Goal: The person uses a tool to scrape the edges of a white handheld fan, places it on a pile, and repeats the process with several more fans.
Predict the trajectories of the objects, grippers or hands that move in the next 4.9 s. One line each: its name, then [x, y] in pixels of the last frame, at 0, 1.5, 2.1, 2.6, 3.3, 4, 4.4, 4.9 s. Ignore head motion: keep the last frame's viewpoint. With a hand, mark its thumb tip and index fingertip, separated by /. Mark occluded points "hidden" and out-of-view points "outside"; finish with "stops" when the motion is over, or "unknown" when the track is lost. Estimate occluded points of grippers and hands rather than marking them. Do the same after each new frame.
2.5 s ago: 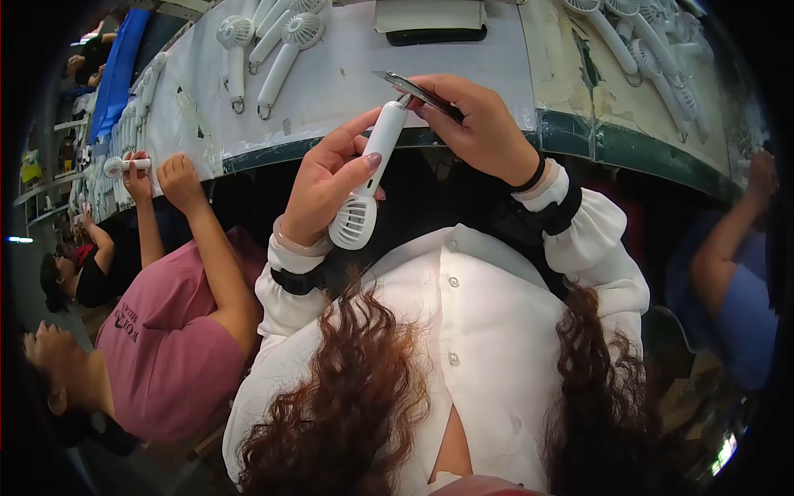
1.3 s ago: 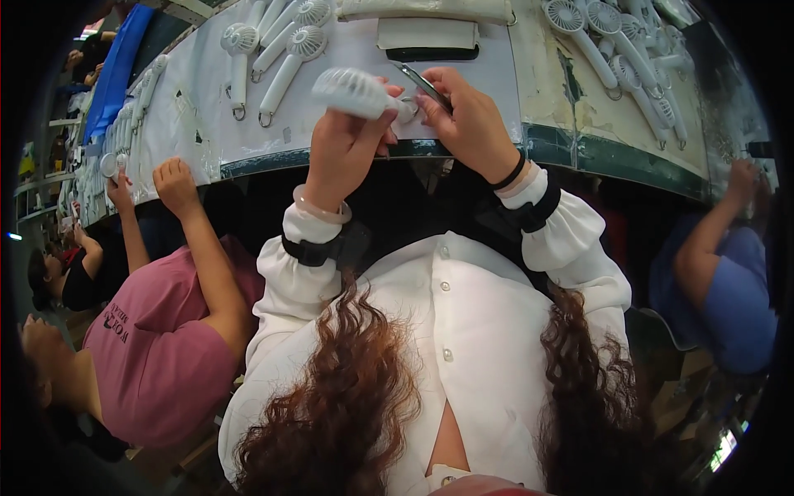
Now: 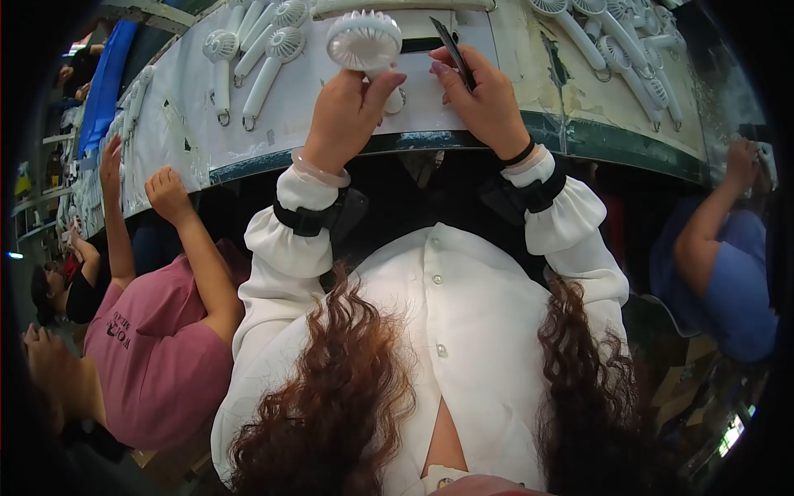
white handheld fan with metal ring: [371, 60] [379, 69] [398, 41] [395, 53] [406, 64] [394, 157] [393, 172] [378, 167]
slim metal utility knife: [453, 53] [457, 54] [471, 51] [467, 50] [466, 52] [427, 72] [402, 80] [411, 77]
left hand: [400, 78]/[390, 76] [411, 101]/[391, 78] [426, 72]/[393, 59] [431, 88]/[407, 68] [434, 98]/[409, 67] [401, 158]/[405, 130] [371, 165]/[380, 142] [386, 174]/[371, 129]
right hand: [437, 70]/[435, 58] [441, 69]/[438, 56] [449, 65]/[445, 54] [447, 65]/[442, 54] [445, 68]/[443, 56] [423, 90]/[416, 73] [410, 101]/[410, 87] [417, 97]/[410, 77]

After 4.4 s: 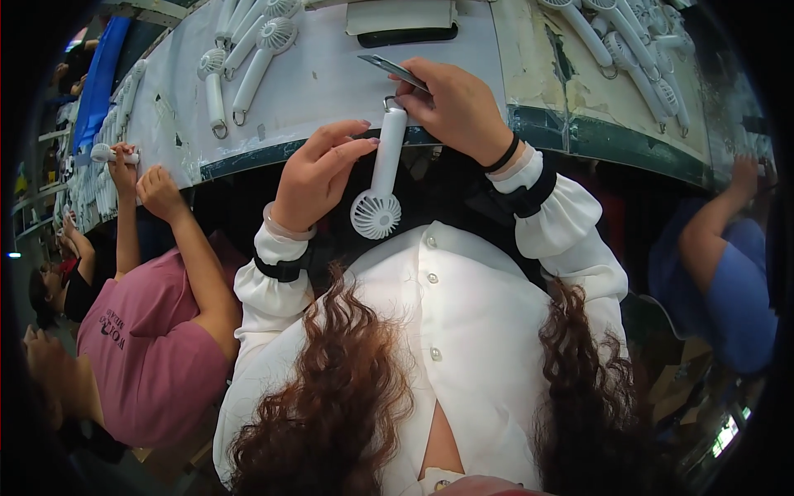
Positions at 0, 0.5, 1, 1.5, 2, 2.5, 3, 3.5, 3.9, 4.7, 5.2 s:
white handheld fan with metal ring: [386, 167] [371, 162] [336, 168] [333, 169] stops
slim metal utility knife: [397, 72] [406, 69] [373, 111] [364, 122] [366, 124] [374, 125] [374, 125] [372, 126] [374, 128] [379, 101] [380, 116]
left hand: [364, 160]/[373, 136] [379, 169]/[364, 122] [341, 172]/[328, 127] stops
right hand: [405, 93]/[405, 79] [412, 89]/[405, 68] [416, 132]/[376, 103] [406, 143]/[366, 116] [407, 145]/[365, 120] [408, 142]/[366, 119] [409, 142]/[365, 121] [411, 144]/[364, 119] [409, 146]/[364, 124] [409, 122]/[377, 92] [409, 124]/[380, 102]

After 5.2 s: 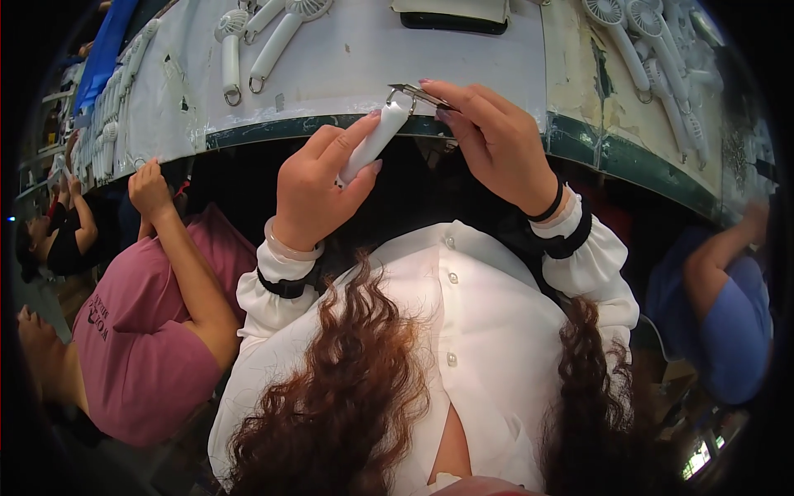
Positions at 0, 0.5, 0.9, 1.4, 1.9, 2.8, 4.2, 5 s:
white handheld fan with metal ring: [363, 153] [370, 129] [369, 120] [369, 132] [367, 136] [369, 138] [370, 135] [370, 129]
slim metal utility knife: [426, 97] [439, 88] [423, 83] [414, 76] [421, 105] [420, 108] [419, 110] [410, 108]
left hand: [370, 164]/[377, 116] [372, 149]/[381, 107] [364, 145]/[378, 103] [362, 159]/[382, 115] stops
right hand: [454, 111]/[429, 82] [467, 101]/[442, 76] [440, 106]/[425, 82] [437, 97]/[422, 73] [456, 129]/[425, 96] [456, 134]/[423, 102] [462, 137]/[420, 105] [454, 141]/[415, 106]

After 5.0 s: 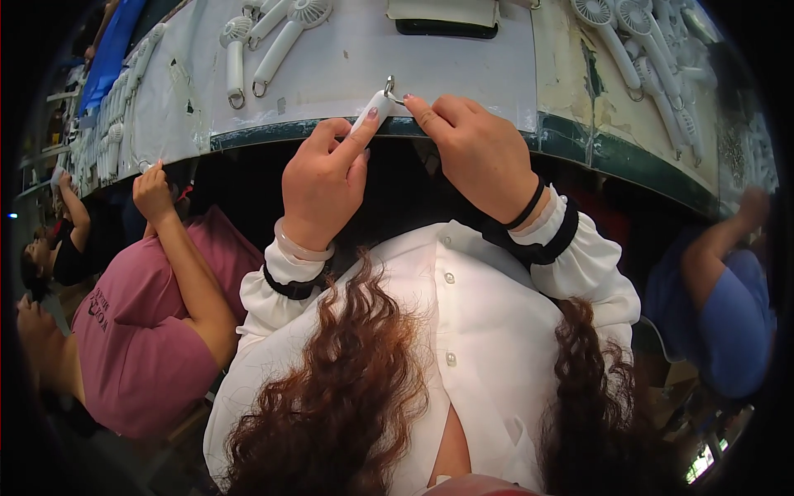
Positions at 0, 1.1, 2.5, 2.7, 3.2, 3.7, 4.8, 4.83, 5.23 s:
white handheld fan with metal ring: [366, 125] [367, 125] [369, 91] [356, 36] [377, 20] [364, 25] [361, 32] [361, 29] [168, 38]
slim metal utility knife: [404, 104] [411, 100] [442, 47] [462, 38] [479, 50] [475, 44] [471, 47] [473, 48] [493, 58]
left hand: [359, 154]/[379, 118] [362, 154]/[378, 113] [406, 108]/[394, 59] [391, 52]/[380, 37] [399, 43]/[386, 32] [402, 61]/[386, 40] [376, 93]/[343, 49] [387, 90]/[357, 50] [207, 49]/[201, 56]
right hand: [447, 135]/[409, 102] [448, 121]/[412, 93] [426, 64]/[418, 56] [446, 51]/[439, 39] [463, 67]/[452, 52] [457, 62]/[447, 48] [455, 67]/[443, 51] [458, 68]/[446, 51] [473, 72]/[461, 55]

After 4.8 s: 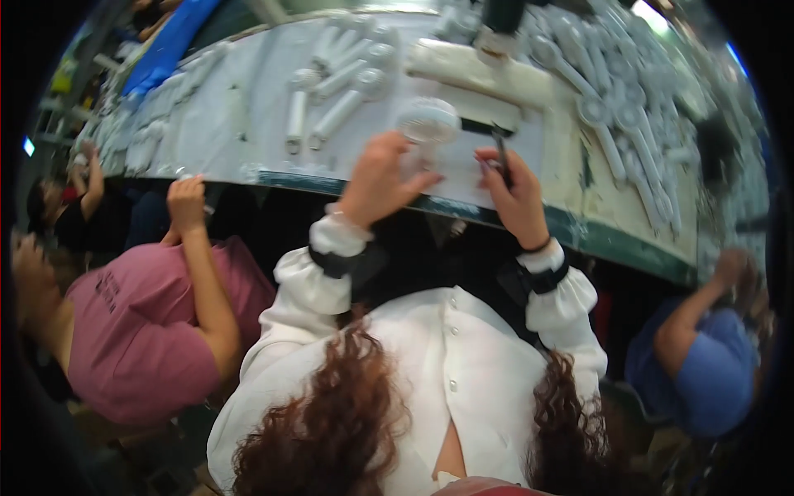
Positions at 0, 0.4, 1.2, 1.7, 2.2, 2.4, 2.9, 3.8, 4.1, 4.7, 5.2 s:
white handheld fan with metal ring: [427, 129] [260, 69] [191, 119] stops
white handheld fan with metal ring: [347, 105] [347, 105] [347, 105] [362, 102] [386, 117] [415, 121] [450, 142] [427, 163] [449, 132] [452, 151] [444, 173]
slim metal utility knife: [502, 156] [516, 166] [507, 171] [497, 172] [498, 166] [481, 156] [526, 145] [512, 148] stops
left hand: [429, 180]/[412, 141] [285, 94]/[275, 97] [246, 93]/[239, 89] [364, 118]/[350, 99] [383, 113]/[401, 98] [405, 108]/[421, 95] [454, 166]/[464, 153] [457, 179]/[461, 144] [455, 163]/[461, 144] [458, 182]/[471, 158] [464, 191]/[467, 167]
right hand: [488, 171]/[481, 156] [499, 176]/[492, 160] [492, 179]/[484, 168] [485, 180]/[478, 168] [481, 177]/[469, 169] [467, 171]/[456, 168] [508, 147]/[499, 143] [498, 158]/[491, 148] stops

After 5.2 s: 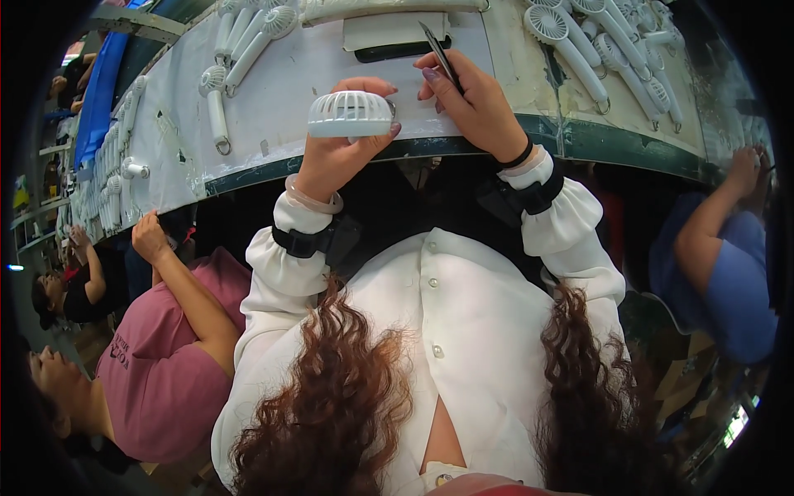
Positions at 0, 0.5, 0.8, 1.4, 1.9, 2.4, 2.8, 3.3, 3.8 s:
white handheld fan with metal ring: [355, 117] [367, 179] [354, 164] [353, 146] [327, 141] stops
slim metal utility knife: [442, 58] [391, 89] [389, 84] [408, 68] [371, 95] [367, 102] stops
left hand: [396, 126]/[390, 98] [374, 168]/[387, 154] [333, 165]/[352, 142] [363, 144]/[350, 108] [334, 142]/[325, 110] stops
right hand: [430, 78]/[418, 68] [399, 107]/[390, 96] [399, 102]/[391, 92] [406, 89]/[396, 73] [408, 111]/[372, 87] [408, 117]/[368, 96] stops

